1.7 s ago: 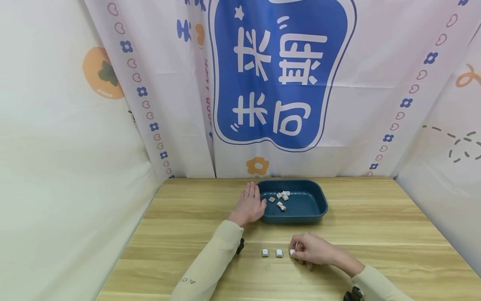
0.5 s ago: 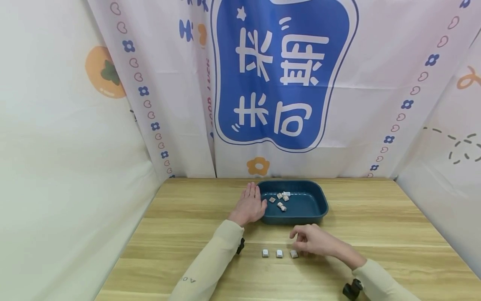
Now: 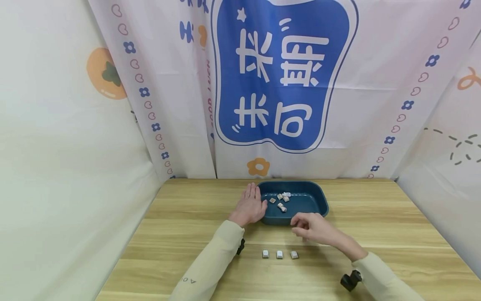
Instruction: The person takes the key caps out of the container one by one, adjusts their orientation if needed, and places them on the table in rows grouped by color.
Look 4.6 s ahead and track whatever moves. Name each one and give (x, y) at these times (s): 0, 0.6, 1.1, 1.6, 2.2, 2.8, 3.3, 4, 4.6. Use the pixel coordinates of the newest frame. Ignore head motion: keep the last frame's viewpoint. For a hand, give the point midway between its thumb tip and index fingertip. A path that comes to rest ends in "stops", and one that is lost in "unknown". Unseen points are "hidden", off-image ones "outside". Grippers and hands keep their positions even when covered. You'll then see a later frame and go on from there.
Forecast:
right hand: (285, 228) (282, 210) (280, 200) (280, 196) (280, 194) (278, 193) (277, 194) (280, 192) (281, 192)

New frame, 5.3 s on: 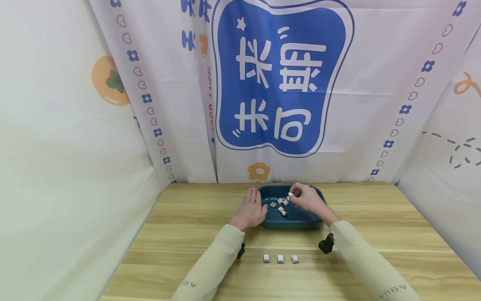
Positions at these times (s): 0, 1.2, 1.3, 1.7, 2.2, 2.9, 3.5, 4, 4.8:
white key cap: (290, 195) (300, 211) (301, 213) (304, 222) (309, 234) (310, 251) (309, 258) stops
right hand: (283, 195) (291, 211) (292, 213) (295, 222) (300, 234) (302, 252) (301, 258) (300, 259) (300, 226)

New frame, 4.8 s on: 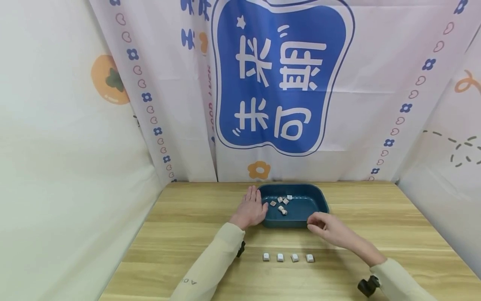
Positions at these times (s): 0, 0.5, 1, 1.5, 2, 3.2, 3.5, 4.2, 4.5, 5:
right hand: (300, 225) (294, 207) (287, 201) (285, 198) (283, 195) (280, 195) (280, 197) (282, 198) stops

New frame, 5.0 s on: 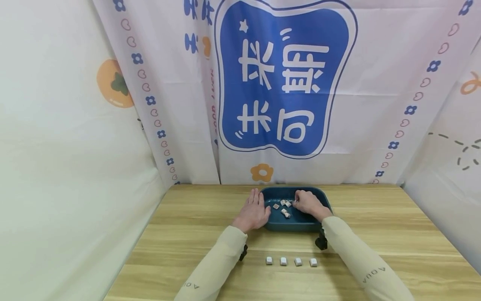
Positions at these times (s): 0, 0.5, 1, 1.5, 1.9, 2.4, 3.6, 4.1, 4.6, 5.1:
white key cap: (295, 201) (296, 199) (296, 197) (299, 197) (305, 202) (313, 209) (321, 230) (326, 243) (327, 253) (328, 260)
right hand: (288, 203) (287, 199) (288, 196) (289, 196) (295, 202) (305, 209) (314, 231) (318, 243) (321, 254) (321, 260)

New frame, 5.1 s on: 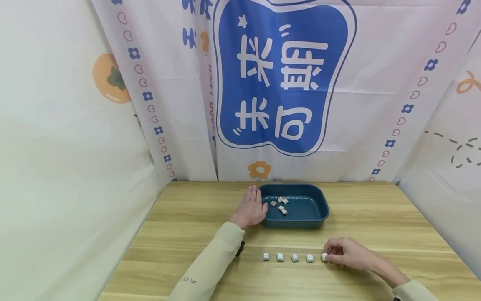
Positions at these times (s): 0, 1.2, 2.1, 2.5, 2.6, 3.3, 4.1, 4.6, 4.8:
right hand: (318, 257) (316, 231) (297, 206) (291, 203) (289, 202) (282, 203) (278, 206) (276, 209) (276, 210)

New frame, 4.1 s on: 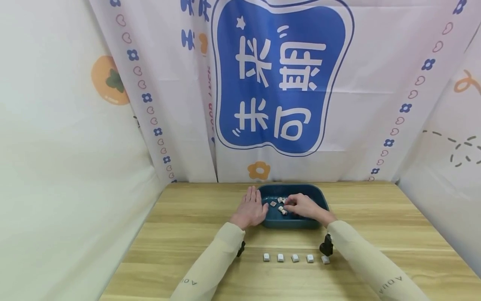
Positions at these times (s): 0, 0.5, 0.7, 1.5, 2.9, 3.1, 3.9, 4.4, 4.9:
cream key cap: (284, 212) (283, 211) (283, 211) (283, 211) (282, 206) (281, 206) (280, 213) (279, 223) (278, 234)
right hand: (278, 207) (276, 209) (275, 211) (276, 211) (274, 205) (273, 207) (271, 214) (271, 224) (269, 235)

